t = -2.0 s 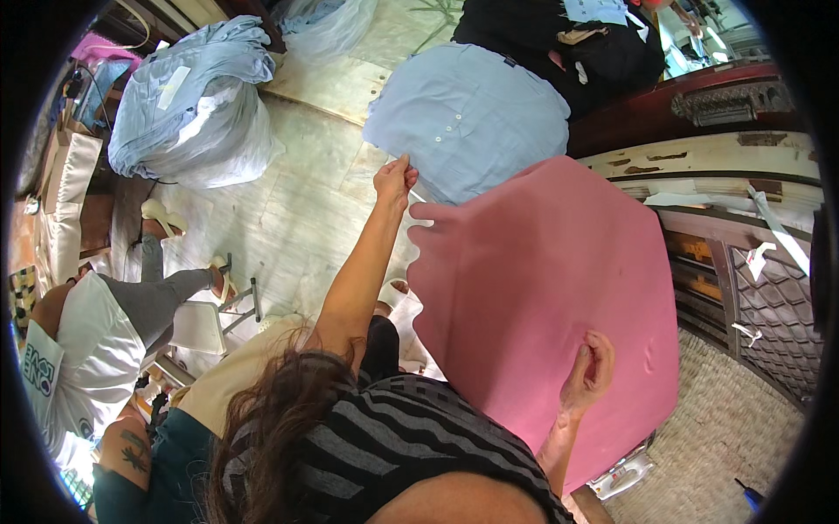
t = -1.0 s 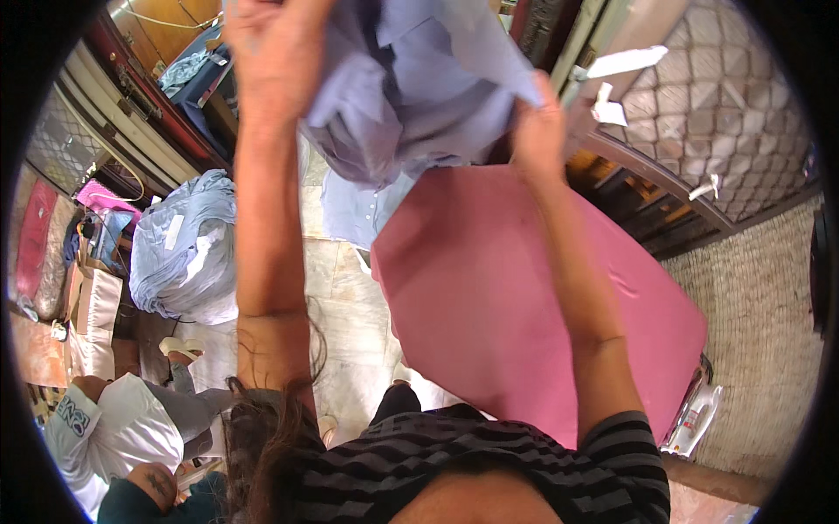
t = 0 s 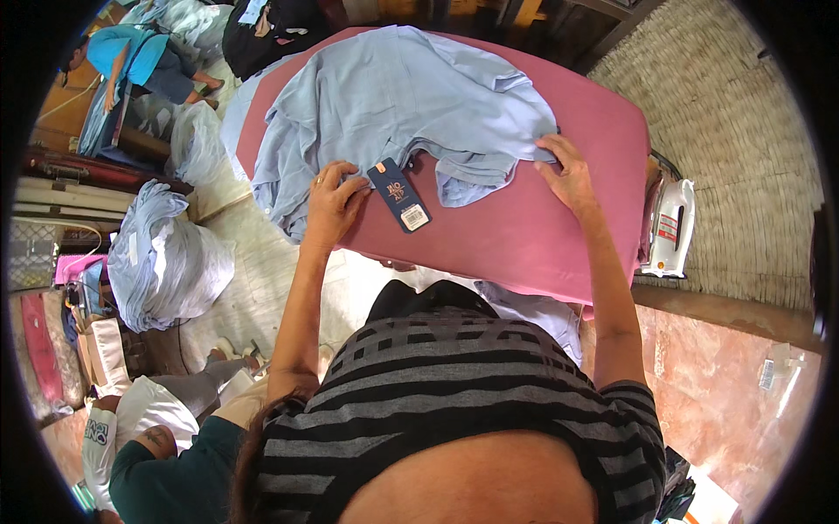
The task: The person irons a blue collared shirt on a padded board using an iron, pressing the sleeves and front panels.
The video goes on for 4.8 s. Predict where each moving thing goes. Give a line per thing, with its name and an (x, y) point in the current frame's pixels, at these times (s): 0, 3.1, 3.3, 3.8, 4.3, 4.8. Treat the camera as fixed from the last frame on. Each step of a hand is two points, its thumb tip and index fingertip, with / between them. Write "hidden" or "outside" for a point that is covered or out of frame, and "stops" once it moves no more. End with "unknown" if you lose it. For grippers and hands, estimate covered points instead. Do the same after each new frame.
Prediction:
light blue buttoned shirt: (393, 111) (73, 125) (440, 100) (482, 145) (482, 137) (455, 149)
left hand: (370, 192)/(362, 177) (69, 358)/(33, 308) (421, 295)/(420, 284) (553, 306)/(553, 302) (501, 174)/(500, 144) (339, 145)/(317, 122)

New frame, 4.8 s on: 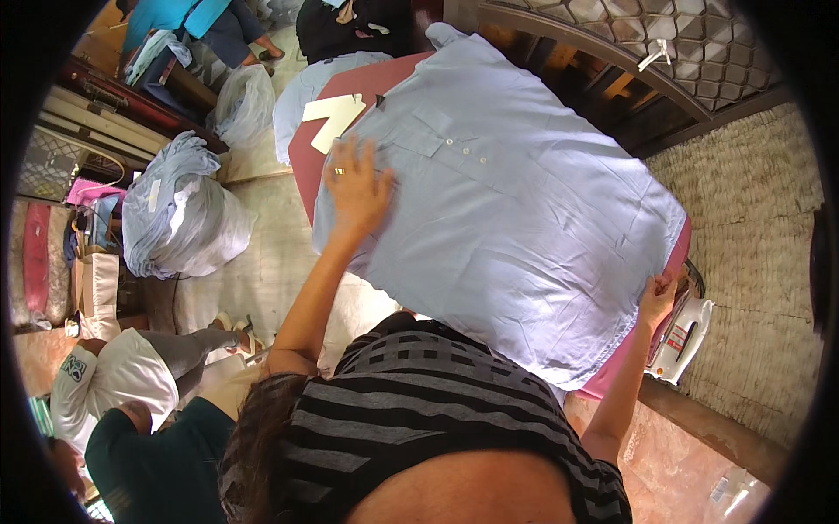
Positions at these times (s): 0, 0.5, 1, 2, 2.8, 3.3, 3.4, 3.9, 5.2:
light blue buttoned shirt: (505, 210) (511, 196) (523, 203) (517, 211) (493, 206) (498, 204) (499, 204) (539, 232) (570, 240)
left hand: (393, 174)/(377, 144) (438, 66)/(415, 60) (494, 58)/(477, 54) (460, 60)/(450, 52) (404, 67)/(397, 52) (346, 154)/(329, 158) (334, 153)/(322, 150) (549, 189)/(556, 162) (627, 267)/(650, 245)
right hand: (652, 279)/(665, 269) (656, 287)/(662, 275) (654, 294)/(660, 283) (655, 292)/(661, 283) (660, 287)/(664, 278) (657, 289)/(662, 279) (654, 280)/(660, 270) (646, 268)/(655, 261) (629, 266)/(638, 266)

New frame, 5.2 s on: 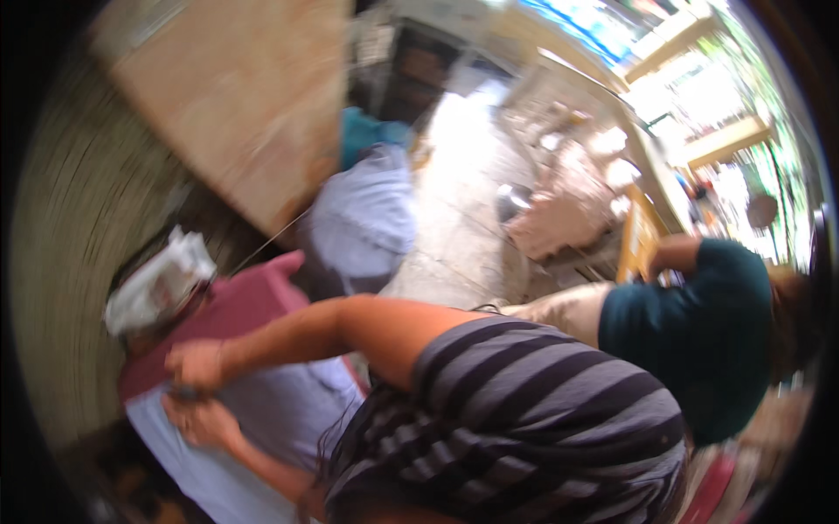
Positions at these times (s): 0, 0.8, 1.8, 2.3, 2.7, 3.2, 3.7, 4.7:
light blue buttoned shirt: (256, 439) (290, 457) (294, 472) stops
white clothes iron: (160, 286) (160, 286) (160, 286) (160, 286) (160, 286) (160, 286) (160, 286) (184, 316)
left hand: (197, 371)/(165, 378) (231, 426)/(199, 448) (236, 464)/(233, 463) (242, 451)/(230, 456) (221, 429)/(221, 428) (213, 409)/(199, 404) (205, 398)/(188, 399) (203, 395)/(185, 399)
right hand: (196, 375)/(185, 368) (184, 356)/(169, 363) (191, 359)/(180, 371) (187, 357)/(177, 369) (190, 355)/(179, 366) (193, 357)/(179, 370) (196, 358)/(177, 373) (156, 336)/(149, 312)

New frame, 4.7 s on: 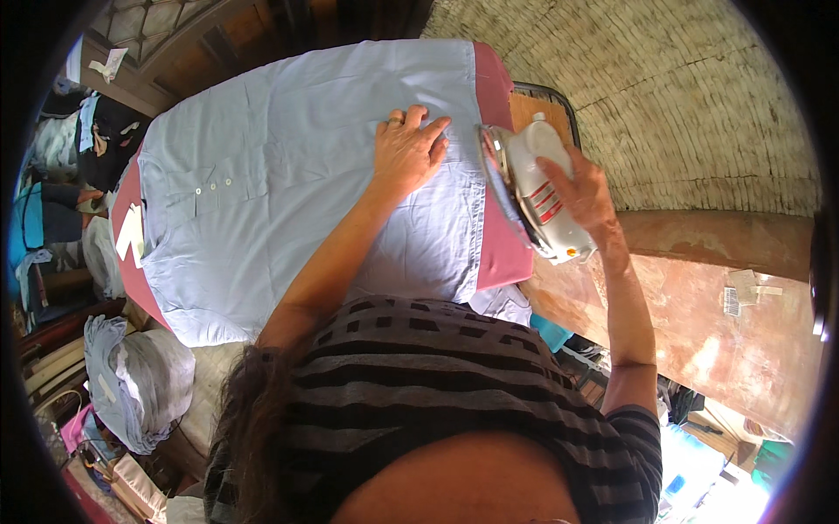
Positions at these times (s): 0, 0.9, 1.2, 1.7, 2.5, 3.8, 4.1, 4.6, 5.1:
light blue buttoned shirt: (315, 183) (308, 183) (305, 177) (297, 177) (330, 152) (380, 165) (363, 158) (307, 178) (297, 192)
white clothes iron: (540, 193) (498, 157) (492, 160) (474, 151) (445, 129) (448, 114) (444, 110) (448, 115) (483, 143)
left hand: (441, 142)/(447, 122) (399, 123)/(395, 118) (398, 124)/(391, 122) (386, 127)/(379, 124) (366, 123)/(363, 115) (351, 105)/(349, 100) (350, 107)/(345, 103) (361, 113)/(356, 111) (362, 120)/(362, 118)
right hand: (543, 159)/(553, 154) (493, 141)/(502, 126) (508, 164)/(504, 141) (492, 152)/(491, 134) (438, 139)/(438, 118) (400, 84)/(424, 77) (394, 84)/(425, 75) (413, 88)/(444, 76) (474, 122)/(486, 109)

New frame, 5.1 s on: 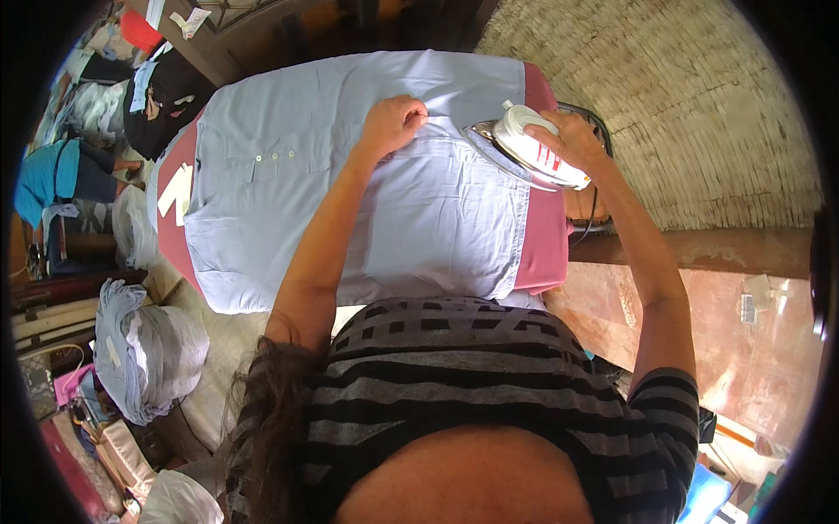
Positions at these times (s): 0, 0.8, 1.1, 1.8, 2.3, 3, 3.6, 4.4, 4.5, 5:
white clothes iron: (531, 149) (504, 127) (498, 140) (486, 144) (493, 131) (548, 106) (533, 170) (521, 158) (516, 158) (512, 156)
left hand: (422, 118)/(422, 117) (439, 157)/(441, 148) (433, 153)/(432, 150) (431, 151)/(427, 150) (432, 156)/(428, 152) (433, 157)/(423, 154) (440, 153)/(431, 120) (313, 146)/(298, 129) (252, 153)/(236, 144) (226, 141)/(216, 147)
right hand: (525, 129)/(535, 121) (487, 93)/(501, 96) (482, 92)/(490, 113) (503, 93)/(492, 113) (490, 85)/(510, 92) (533, 61)/(547, 78) (529, 140)/(544, 140) (513, 131)/(526, 132) (512, 132)/(526, 132) (516, 143)/(529, 135)

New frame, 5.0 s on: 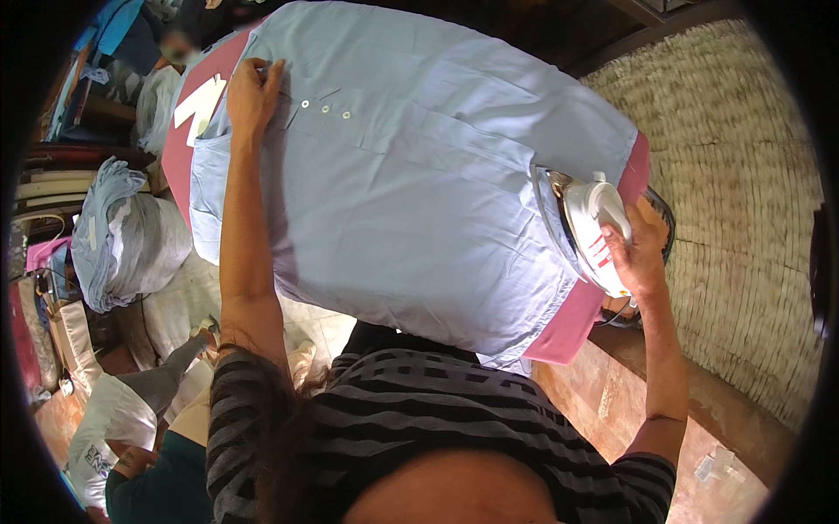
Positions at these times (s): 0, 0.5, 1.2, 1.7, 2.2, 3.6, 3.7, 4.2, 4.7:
light blue buttoned shirt: (413, 170) (407, 169) (397, 169) (394, 164) (381, 168) (354, 153) (356, 152) (378, 156) (399, 165)
white clothes iron: (590, 233) (591, 216) (528, 143) (515, 136) (411, 101) (350, 65) (348, 63) (455, 69) (572, 193)
left hand: (281, 62)/(267, 65) (253, 60)/(248, 69) (261, 59)/(252, 66) (263, 59)/(253, 64) (267, 60)/(259, 66) (268, 72)/(266, 68) (269, 72)/(268, 69) (269, 68)/(267, 65) (256, 64)/(256, 63)
right hand: (602, 224)/(616, 221) (607, 216)/(616, 199) (538, 142)/(558, 121) (529, 137)/(547, 112) (403, 87)/(434, 70) (333, 55)/(365, 41) (331, 55)/(366, 43) (450, 56)/(477, 48) (578, 174)/(589, 169)

